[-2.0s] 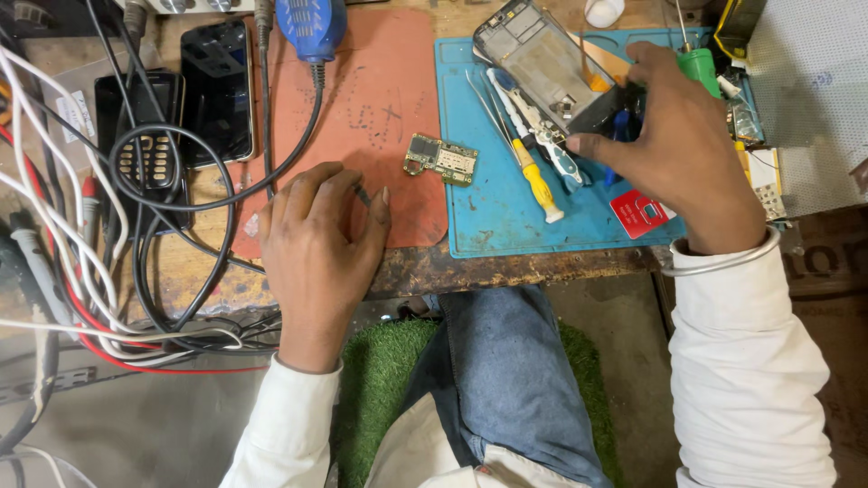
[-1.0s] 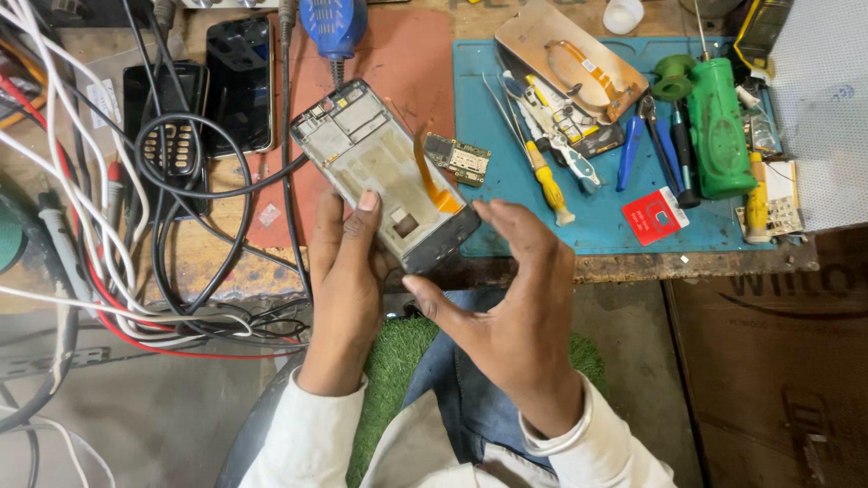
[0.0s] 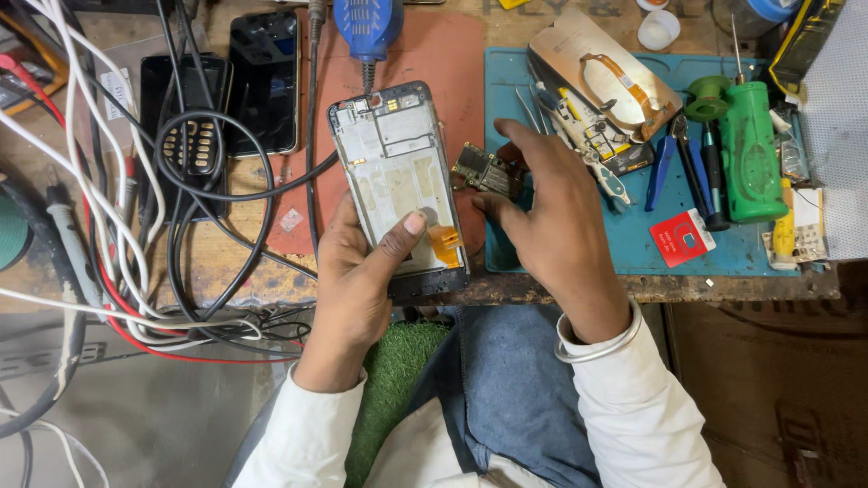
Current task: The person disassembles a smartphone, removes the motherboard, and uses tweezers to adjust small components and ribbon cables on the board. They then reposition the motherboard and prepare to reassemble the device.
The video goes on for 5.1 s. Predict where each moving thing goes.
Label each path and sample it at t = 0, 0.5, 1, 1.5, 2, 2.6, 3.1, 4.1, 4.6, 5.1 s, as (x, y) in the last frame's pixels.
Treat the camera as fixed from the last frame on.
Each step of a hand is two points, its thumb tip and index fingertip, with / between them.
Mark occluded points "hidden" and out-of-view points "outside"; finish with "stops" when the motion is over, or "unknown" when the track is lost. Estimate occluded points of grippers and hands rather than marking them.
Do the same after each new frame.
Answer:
smartphone chassis with orange ribbon cable: (400, 187) (372, 190) (367, 188) (383, 194) (406, 200) (411, 211) (414, 219) (439, 245) (445, 258) (444, 256)
green phone motherboard: (486, 172) (464, 195) (463, 145) (391, 121) (394, 139) (402, 148) (399, 157) (431, 181) (438, 196) (439, 198)
left hand: (416, 222)/(402, 183) (411, 242)/(379, 188) (397, 230)/(369, 181) (385, 200)/(383, 180) (410, 207)/(402, 179) (390, 200)/(377, 162) (362, 185)/(384, 196) (390, 204)/(402, 227) (412, 210)/(423, 223) (430, 221)/(426, 215)
right hand: (481, 198)/(505, 120) (501, 220)/(485, 179) (501, 160)/(510, 139) (438, 135)/(456, 108) (426, 145)/(445, 123) (435, 155)/(454, 133) (480, 153)/(455, 141) (474, 172)/(472, 137) (467, 181)/(461, 162) (455, 198)/(446, 173)

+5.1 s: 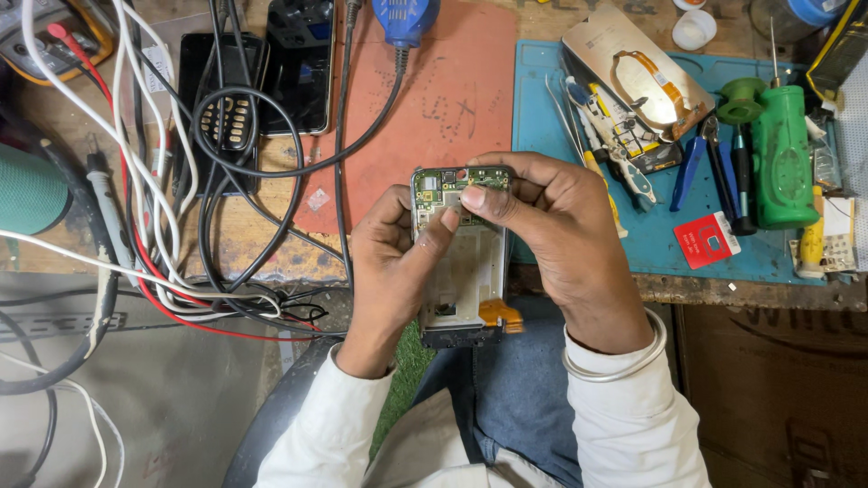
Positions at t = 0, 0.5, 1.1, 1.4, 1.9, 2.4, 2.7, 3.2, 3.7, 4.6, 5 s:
smartphone chassis with orange ribbon cable: (461, 255) (432, 240) (436, 237) (444, 235) (453, 239) (453, 248) (454, 251) (461, 254) (468, 254) stops
green phone motherboard: (460, 195) (409, 177) (415, 167) (429, 166) (442, 173) (450, 181) (451, 184) (461, 188) (448, 190) (460, 187) (463, 183)
small black camera module: hidden hidden hidden hidden hidden hidden hidden (652, 108) (427, 167) (444, 146) (452, 136)
left hand: (448, 218)/(444, 212) (396, 200)/(396, 189) (399, 189)/(401, 182) (414, 188)/(417, 179) (431, 193)/(429, 192) (438, 202)/(436, 199) (440, 205)/(435, 202) (451, 212)/(446, 208) (451, 217)/(449, 198) (457, 215)/(454, 201) (456, 206)/(455, 196)
right hand: (476, 196)/(467, 170) (661, 95)/(677, 81) (711, 122)/(757, 86) (664, 102)/(691, 47) (642, 118)/(625, 60) (673, 95)/(695, 14) (656, 114)/(671, 27) (655, 110)/(693, 6) (450, 174)/(458, 71) (454, 169)/(469, 58) (452, 146)/(469, 30)

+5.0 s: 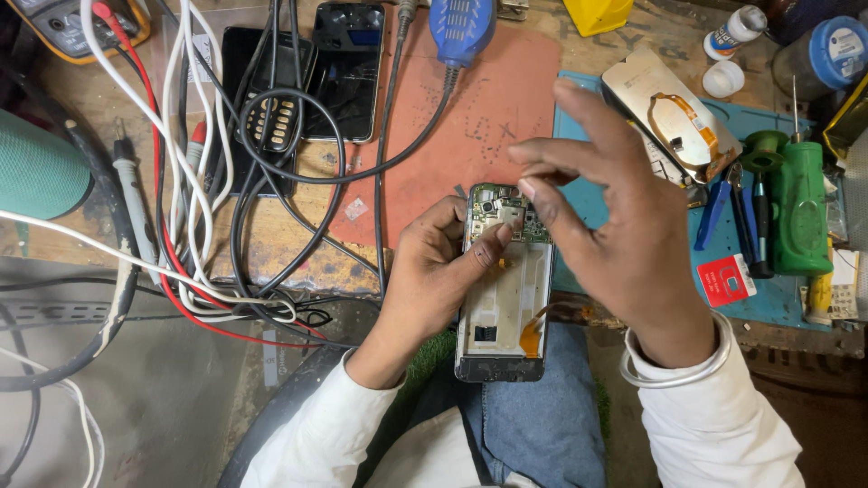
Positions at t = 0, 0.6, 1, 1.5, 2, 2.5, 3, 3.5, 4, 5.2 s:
small black camera module: (523, 178) (480, 195) (481, 193) (483, 192) (485, 190) (486, 194) (482, 188) (483, 194) (485, 190) (474, 184)
right hand: (517, 184)/(563, 82) (493, 206)/(539, 94) (501, 200)/(536, 100) (496, 202)/(511, 117) (512, 194)/(511, 133) (506, 197)/(507, 145) (512, 194)/(512, 135) (504, 198)/(515, 145) (505, 195)/(502, 149) (666, 131)/(677, 129)

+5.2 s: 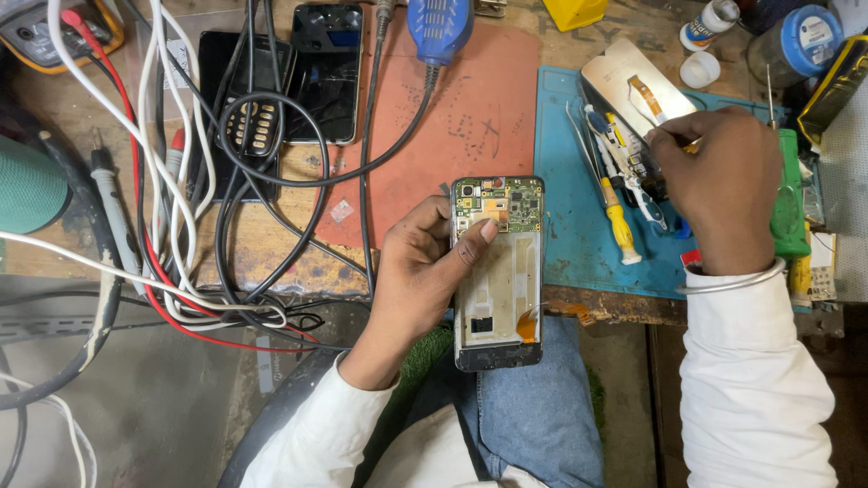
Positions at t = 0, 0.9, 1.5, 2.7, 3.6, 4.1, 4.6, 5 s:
smartphone chassis with orange ribbon cable: (498, 272) (497, 274) (495, 274) (498, 273) (496, 276) (484, 225) (497, 207) (501, 208)
green phone motherboard: (498, 206) (497, 207) (484, 207) (498, 206) (488, 210) (440, 193) (447, 203) (455, 204)
small black camera module: (468, 190) (467, 191) (467, 190) (468, 190) (467, 194) (422, 214) (443, 223) (443, 223)
left hand: (488, 231)/(484, 225) (486, 233)/(483, 226) (483, 236)/(484, 222) (489, 232)/(486, 221) (478, 231)/(475, 225) (445, 214)/(432, 201) (436, 249)/(411, 197) (435, 255)/(422, 199)
right hand: (653, 131)/(664, 128) (554, 205)/(578, 161) (500, 197)/(497, 147) (528, 184)/(528, 129) (513, 198)/(529, 141) (492, 289)/(523, 198) (519, 262)/(509, 169) (458, 255)/(465, 168)

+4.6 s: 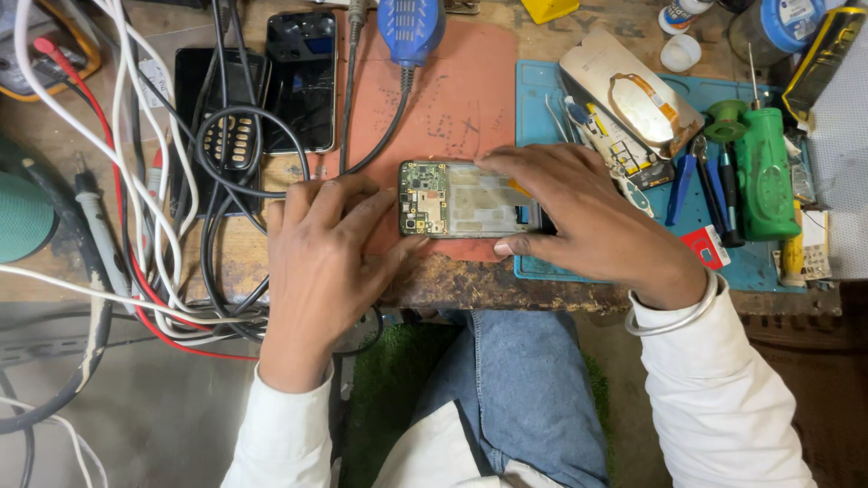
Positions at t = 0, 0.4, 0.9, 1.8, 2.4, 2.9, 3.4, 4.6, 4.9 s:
smartphone chassis with orange ribbon cable: (475, 199) (478, 200) (479, 192) (554, 149) (542, 172) (508, 231) (491, 247) (499, 248) (451, 199)
left hand: (415, 245)/(386, 194) (416, 251)/(398, 195) (421, 243)/(404, 196) (395, 214)/(375, 170) (389, 211)/(376, 183) (416, 218)/(396, 185) (416, 219)/(403, 198) (407, 224)/(392, 171) (359, 203)/(356, 153)
right hand: (500, 252)/(483, 160) (438, 249)/(439, 162) (452, 242)/(438, 189) (604, 93)/(522, 94) (597, 98)/(508, 112) (521, 157)/(454, 191) (498, 191)/(448, 209) (503, 209)/(457, 202) (438, 236)/(421, 173)

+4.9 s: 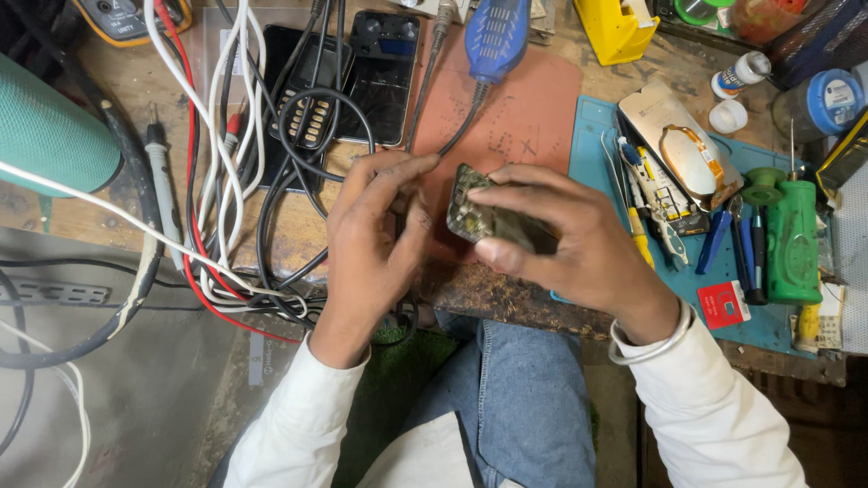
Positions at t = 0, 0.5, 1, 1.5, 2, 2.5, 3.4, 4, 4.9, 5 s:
smartphone chassis with orange ribbon cable: (510, 217) (514, 222) (523, 215) (521, 214) (519, 215) (524, 220) (529, 221) (544, 226) stops
green phone motherboard: (471, 203) (474, 214) (493, 194) (490, 193) (488, 195) (493, 199) stops
left hand: (417, 204)/(428, 156) (465, 263)/(460, 193) (469, 263)/(471, 211) (473, 259)/(474, 210) (473, 259)/(476, 205) (471, 252)/(472, 210) (472, 252)/(472, 211) (469, 247)/(469, 205) (467, 247)/(460, 203) (466, 247)/(461, 205)
right hand: (491, 249)/(484, 187) (485, 257)/(508, 162) (490, 242)/(494, 193) (495, 232)/(484, 187) (501, 235)/(485, 186) (516, 215)/(497, 174) (503, 221)/(489, 194) (683, 188)/(694, 162) (693, 226)/(702, 199) (692, 221)/(700, 200)

